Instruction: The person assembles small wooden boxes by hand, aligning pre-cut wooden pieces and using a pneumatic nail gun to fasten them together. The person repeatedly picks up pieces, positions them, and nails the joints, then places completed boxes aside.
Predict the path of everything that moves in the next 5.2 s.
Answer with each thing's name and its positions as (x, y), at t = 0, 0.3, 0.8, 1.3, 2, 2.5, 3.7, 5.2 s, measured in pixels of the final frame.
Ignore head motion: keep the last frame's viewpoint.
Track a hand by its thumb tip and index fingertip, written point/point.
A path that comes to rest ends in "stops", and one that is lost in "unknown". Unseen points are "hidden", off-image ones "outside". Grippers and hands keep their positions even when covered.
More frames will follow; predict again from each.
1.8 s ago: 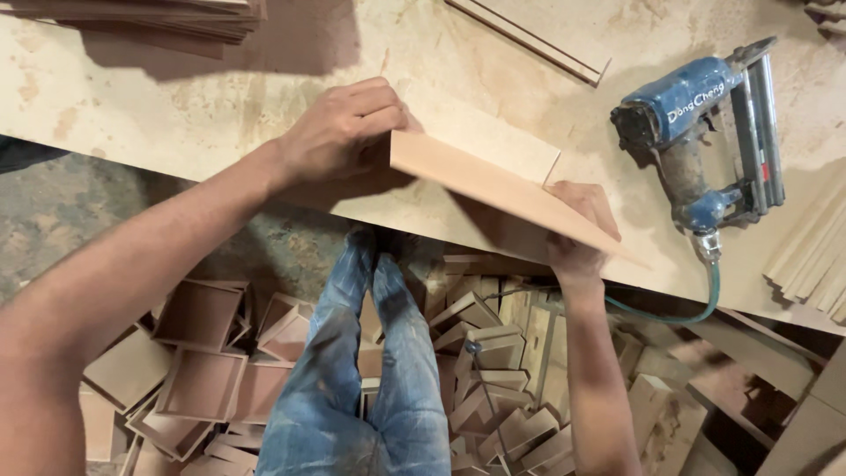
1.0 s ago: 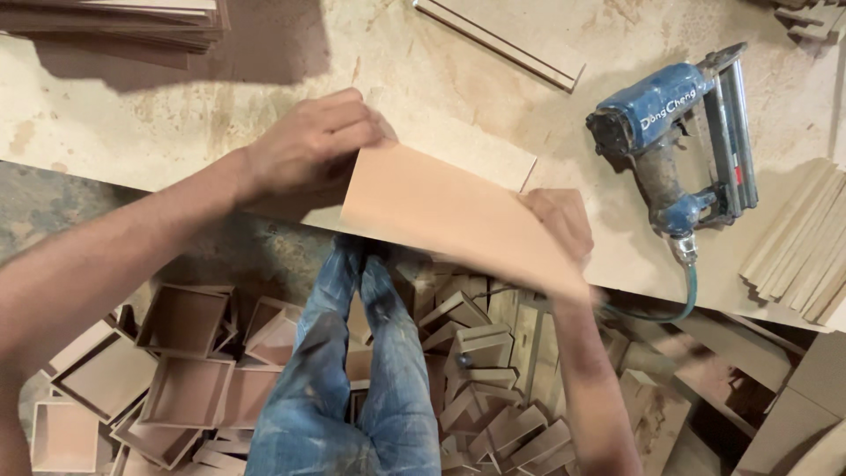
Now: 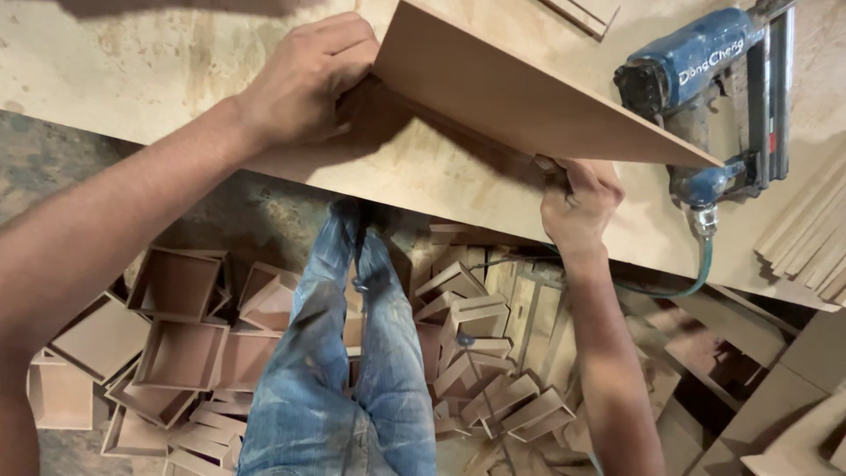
square wooden base panel: (516, 106) (512, 125) (504, 136) (478, 120) (472, 169) stops
grooved wooden side strip: (481, 87) (485, 84) (470, 91) (459, 79) (459, 84) hidden hidden hidden
grooved wooden side strip: (582, 13) (582, 13) (582, 13) (582, 13) outside (791, 219) (521, 138) (477, 170)
left hand: (380, 93)/(359, 82) (377, 88)/(368, 81) (394, 102)/(388, 88) (376, 91)/(372, 79) (243, 67)/(237, 42) (676, 336)/(812, 196) (555, 218)/(625, 150) (600, 199)/(579, 150)
right hand: (565, 176)/(552, 148) (553, 171)/(540, 152) (555, 182)/(541, 154) (532, 173)/(529, 153) (563, 26)/outside (532, 296)/(593, 252) (563, 213)/(588, 186) (650, 154)/(650, 146)

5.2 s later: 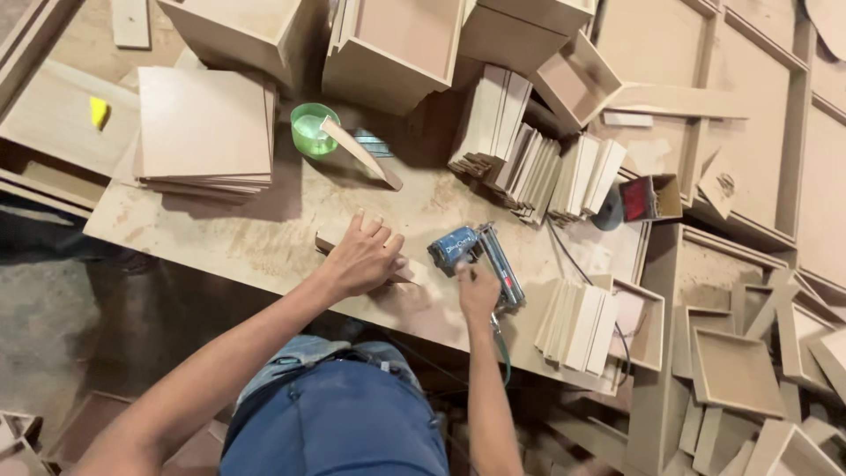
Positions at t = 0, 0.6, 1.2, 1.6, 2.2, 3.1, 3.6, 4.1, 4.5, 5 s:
grooved wooden side strip: (360, 257) (368, 246) (368, 246) (368, 246) (368, 246) (368, 246) (368, 246) (368, 246) (368, 246) (375, 237)
grooved wooden side strip: hidden hidden (486, 134) (469, 214) (146, 245) (296, 213) (307, 216) (307, 219) (308, 219) (315, 223)
grooved wooden side strip: hidden hidden hidden hidden (599, 172) (465, 284) (480, 298) (472, 302) (466, 296) (460, 288)
left hand: (405, 260)/(394, 245) (279, 270)/(279, 263) (350, 252)/(349, 228) (450, 200)/(470, 172) (199, 231)/(179, 202) (309, 235)/(315, 206) (313, 236)/(324, 210) (306, 239)/(322, 213) (305, 238)/(323, 213) (302, 233)/(322, 216)
right hand: (464, 270)/(464, 267) (475, 177)/(490, 166) (491, 181)/(488, 190) (529, 261)/(515, 274) (589, 189)/(622, 201) (440, 285)/(459, 270) (429, 293)/(445, 275) (412, 295)/(426, 281) (410, 291)/(423, 275) (407, 289)/(417, 266)

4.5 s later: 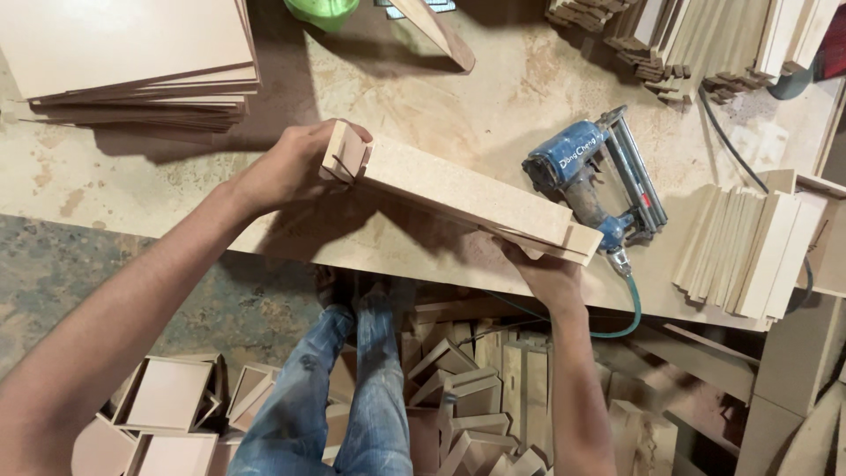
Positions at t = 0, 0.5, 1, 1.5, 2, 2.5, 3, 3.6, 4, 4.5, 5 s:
square wooden base panel: (443, 214) (446, 213) (448, 214) (454, 213) (459, 222) (461, 216) (446, 210) (453, 201) (456, 197) (460, 191) (386, 182)
grooved wooden side strip: (468, 192) (467, 191) (465, 191) (480, 188) (489, 196) (487, 191) (479, 192) (468, 192) (471, 188) (489, 162) (406, 142)
grooved wooden side strip: (346, 153) (357, 157) (355, 156) (375, 156) (384, 161) (379, 154) (373, 163) (362, 161) (364, 161) (394, 140) (335, 108)
grooved wooden side strip: (576, 245) (571, 236) (571, 233) (589, 226) (597, 232) (594, 230) (588, 227) (575, 230) (574, 221) (568, 189) (444, 236)
left hand: (346, 183)/(368, 142) (339, 174)/(366, 146) (339, 175)/(364, 143) (339, 170)/(387, 136) (351, 160)/(365, 151) (334, 157)/(383, 119) (399, 118)/(434, 162) (318, 88)/(399, 121) (360, 106)/(421, 145) (380, 179)/(378, 151) (381, 158)/(387, 170)
right hand: (500, 246)/(517, 221) (497, 245)/(512, 211) (504, 252)/(516, 213) (508, 241)/(513, 214) (511, 241)/(514, 221) (536, 240)/(549, 192) (604, 170)/(519, 151) (649, 188)/(556, 161) (567, 155)/(479, 146) (516, 220)/(524, 197) (424, 182)/(423, 132)

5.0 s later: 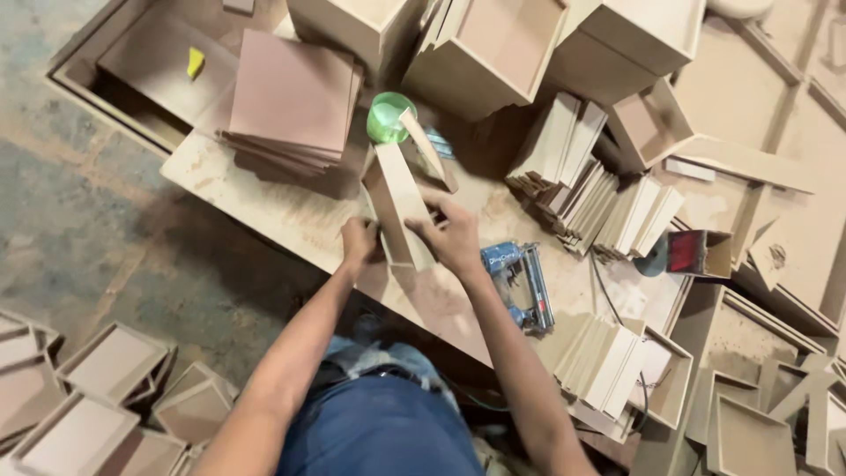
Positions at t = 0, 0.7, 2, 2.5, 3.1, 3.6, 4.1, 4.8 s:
square wooden base panel: (385, 216) (383, 191) (378, 179) (374, 167) (379, 154) stops
grooved wooden side strip: (404, 201) (402, 183) (403, 176) (399, 167) (406, 159) stops
grooved wooden side strip: (371, 165) (371, 156) (370, 149) (363, 143) (367, 134) stops
blue pneumatic nail gun: (517, 280) (517, 280) (507, 274) (519, 263) (486, 240) (485, 238) (490, 239) (490, 247)
left hand: (379, 214)/(379, 225) (422, 254)/(419, 239) (406, 246)/(410, 233) (394, 219)/(403, 214) (405, 207)/(414, 204) (407, 201)/(414, 203) (405, 198)/(414, 201) (445, 199)/(405, 161)
right hand: (410, 218)/(419, 192) (419, 196)/(417, 186) (484, 263)/(512, 238) (504, 273)/(511, 268) (488, 265)/(488, 261) (488, 263)/(482, 249) (495, 263)/(492, 249) (481, 265)/(501, 246)

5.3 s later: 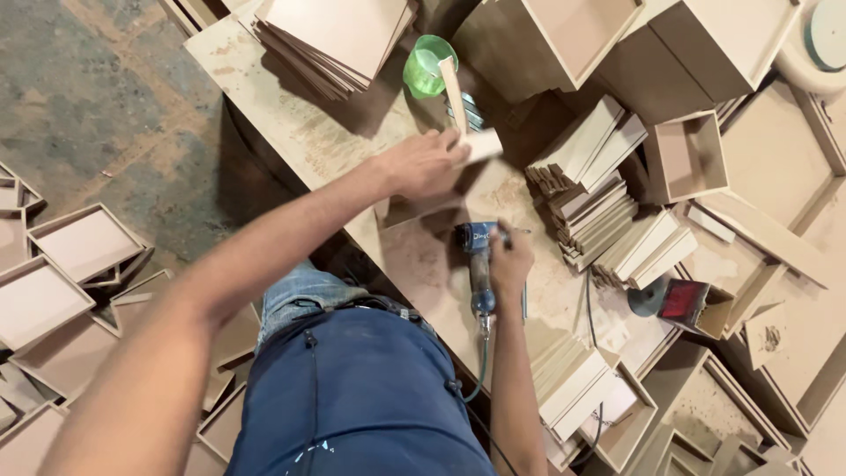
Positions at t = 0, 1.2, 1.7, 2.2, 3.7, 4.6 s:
square wooden base panel: (430, 196) (405, 137) stops
grooved wooden side strip: (447, 159) (428, 138) stops
left hand: (431, 185)/(460, 153) (417, 209)/(417, 193) (419, 208)/(421, 196) (419, 208)/(422, 195) (418, 202)/(420, 190) (421, 200)/(425, 192)
right hand: (494, 233)/(501, 219) (432, 214)/(437, 201) stops

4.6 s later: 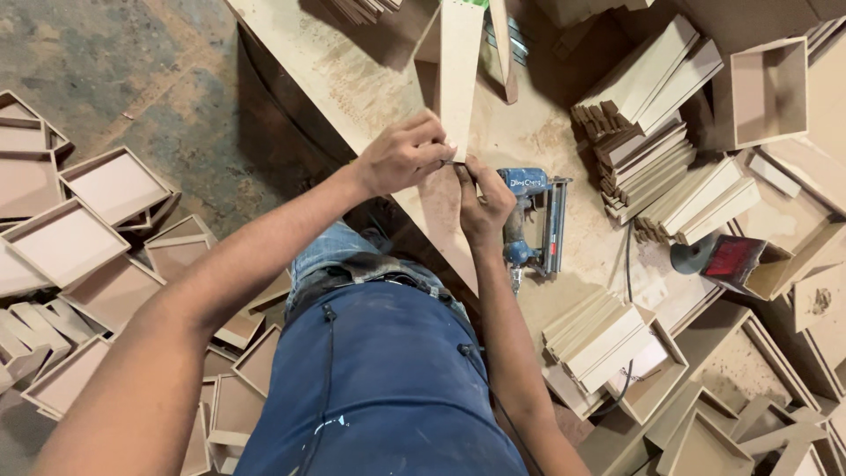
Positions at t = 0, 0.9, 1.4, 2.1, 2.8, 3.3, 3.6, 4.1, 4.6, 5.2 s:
square wooden base panel: (431, 86) (423, 84) (434, 83) (434, 83) (433, 80) (430, 78) (433, 78) (437, 93) (441, 107) (424, 88)
grooved wooden side strip: (459, 79) (452, 89) (466, 93) (464, 93) (464, 90) (463, 87) (464, 88) (444, 76) (505, 108) hidden
blue pneumatic nail gun: (531, 217) (521, 214) (524, 243) (509, 220) (510, 219) (506, 213) (535, 222) (524, 222) (525, 215) (525, 215)
left hand: (448, 159)/(453, 151) (444, 158)/(444, 152) (445, 159)/(459, 157) (444, 157)/(456, 159) (447, 153)/(458, 158) (452, 148)/(458, 156) (451, 157)/(455, 157) (447, 125)/(428, 54) (393, 115)/(404, 95) (433, 158)/(435, 138)
right hand: (462, 167)/(466, 157) (502, 217)/(535, 202) (505, 267)/(511, 267) (499, 241)/(503, 244) (502, 241)/(507, 244) (499, 236)/(502, 241) (521, 247)/(526, 248) (495, 231)/(529, 212) (477, 162)/(476, 162) (447, 163)/(451, 145)

